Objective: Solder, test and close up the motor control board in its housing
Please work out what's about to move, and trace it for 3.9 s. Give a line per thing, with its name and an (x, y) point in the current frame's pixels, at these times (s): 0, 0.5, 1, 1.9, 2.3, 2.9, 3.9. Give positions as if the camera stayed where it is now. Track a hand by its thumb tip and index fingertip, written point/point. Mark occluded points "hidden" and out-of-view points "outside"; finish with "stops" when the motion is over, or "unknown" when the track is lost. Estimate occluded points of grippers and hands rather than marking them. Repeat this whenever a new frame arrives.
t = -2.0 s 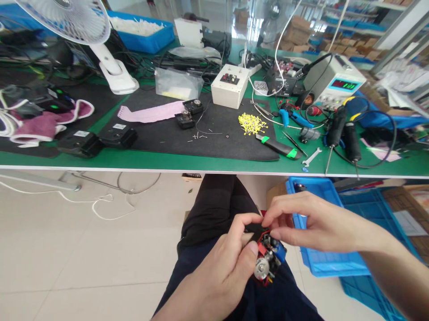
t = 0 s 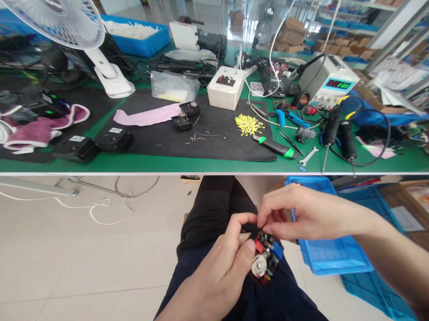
motor control board in black housing: (264, 254) hidden hidden (282, 247) (270, 240) (259, 220) (232, 205)
right hand: (271, 231)/(265, 235) (276, 223)/(269, 222) (289, 235)/(284, 238) (295, 227)/(275, 221) (290, 224)/(278, 220) (275, 220)/(264, 200) (245, 160)/(244, 156)

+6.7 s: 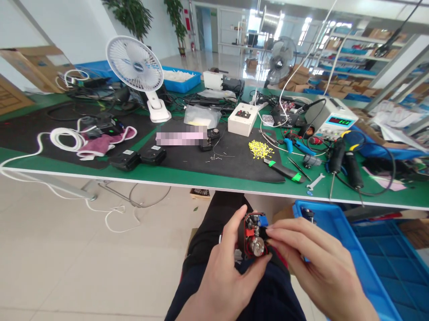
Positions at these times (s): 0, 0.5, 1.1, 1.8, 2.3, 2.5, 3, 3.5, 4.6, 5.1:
motor control board in black housing: (254, 235) (258, 240) (259, 243) (259, 245) (256, 239) (252, 238) (233, 225) (216, 220) (218, 224) (207, 223)
coiled white cable: hidden hidden hidden hidden (246, 272) (250, 269) (259, 262) (245, 251) (245, 262) (234, 249)
small black knob: (264, 233) (271, 241) (273, 246) (272, 249) hidden hidden hidden hidden hidden hidden
left hand: (264, 254)/(243, 209) (272, 262)/(249, 215) (275, 265)/(250, 218) (271, 267)/(247, 220) (278, 269)/(243, 214) (273, 270)/(240, 211) (240, 249)/(235, 212) (210, 242)/(224, 211) (218, 250)/(229, 216) (243, 238)/(200, 207)
right hand: (279, 242)/(271, 237) (281, 251)/(275, 244) (288, 258)/(276, 250) (287, 260)/(279, 252) (293, 252)/(288, 245) (289, 253)/(287, 246) (265, 275)/(270, 248) (254, 255)/(250, 227) (243, 288)/(239, 276) (252, 275)/(250, 274)

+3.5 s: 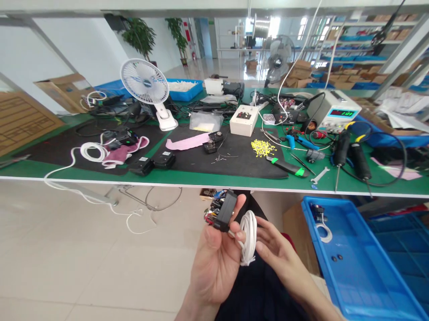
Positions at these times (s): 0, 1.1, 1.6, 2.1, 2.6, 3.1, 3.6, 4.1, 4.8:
motor control board in black housing: (221, 210) (223, 214) (213, 214) (228, 169) (234, 138) (240, 139) stops
coiled white cable: (248, 237) (249, 248) (239, 237) (256, 183) (245, 121) stops
left hand: (215, 226)/(227, 202) (222, 232)/(232, 206) (244, 224)/(206, 200) (240, 168)/(223, 159) (241, 133)/(234, 134) (244, 134)/(235, 135) (236, 112)/(240, 111) (234, 115)/(239, 112) (236, 110)/(240, 109)
right hand: (258, 243)/(254, 220) (250, 273)/(247, 263) (259, 262)/(257, 262) (290, 170)/(279, 164) (251, 101)/(252, 103) (245, 105)/(246, 108) (244, 106)/(243, 108) stops

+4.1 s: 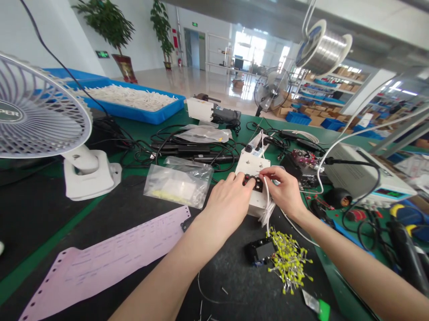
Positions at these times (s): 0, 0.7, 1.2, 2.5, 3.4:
left hand: (245, 192)/(252, 184) (248, 183)/(253, 176) (249, 186)/(254, 181) (246, 193)/(253, 183) (244, 192)/(248, 184)

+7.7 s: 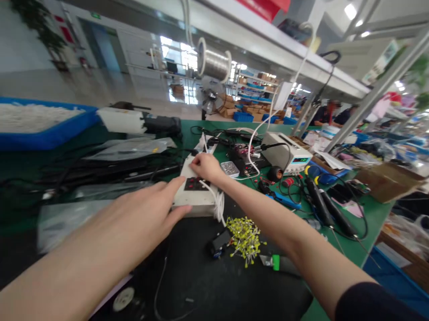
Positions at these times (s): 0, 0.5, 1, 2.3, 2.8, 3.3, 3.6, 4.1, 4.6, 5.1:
motor control board in black housing: (220, 243) (221, 248) (229, 229) (227, 194) (215, 202) (214, 194) (222, 195) (219, 188) (226, 195) (226, 197)
coiled white cable: (219, 206) (219, 206) hidden hidden (197, 182) (201, 175) (202, 173) (195, 175) (197, 184) (194, 185)
metal tweezers: hidden hidden (245, 204) (245, 204) (245, 204) (245, 204) (241, 203) (254, 184) (242, 195) (241, 197)
right hand: (187, 167)/(191, 165) (187, 167)/(192, 163) (212, 152)/(214, 148) (242, 203)/(227, 201) (274, 235)/(270, 225) (269, 228)/(267, 222) (244, 203)/(247, 200) (258, 190)/(254, 204) (247, 202)/(248, 223) (247, 207)/(244, 230)

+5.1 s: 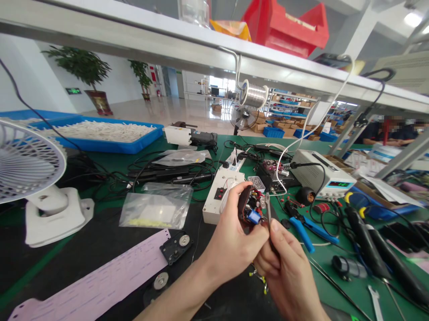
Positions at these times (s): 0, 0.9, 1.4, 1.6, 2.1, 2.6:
motor control board in black housing: (253, 209) (236, 191) (239, 202) (235, 202) (235, 257) (237, 252)
coiled white cable: (228, 193) hidden hidden hidden (236, 209) (229, 211)
metal tweezers: (269, 211) (271, 218) (273, 220) (271, 221) (275, 218) (276, 220)
left hand: (264, 222)/(254, 186) (255, 204)/(236, 176) (248, 214)/(240, 188) (246, 213)/(237, 187) (219, 256)/(246, 243) (226, 255)/(247, 236)
right hand: (273, 222)/(269, 245) (272, 225)/(277, 226) (273, 229)/(279, 226) (273, 228)/(279, 226) (270, 221)/(276, 222) (265, 221)/(270, 222)

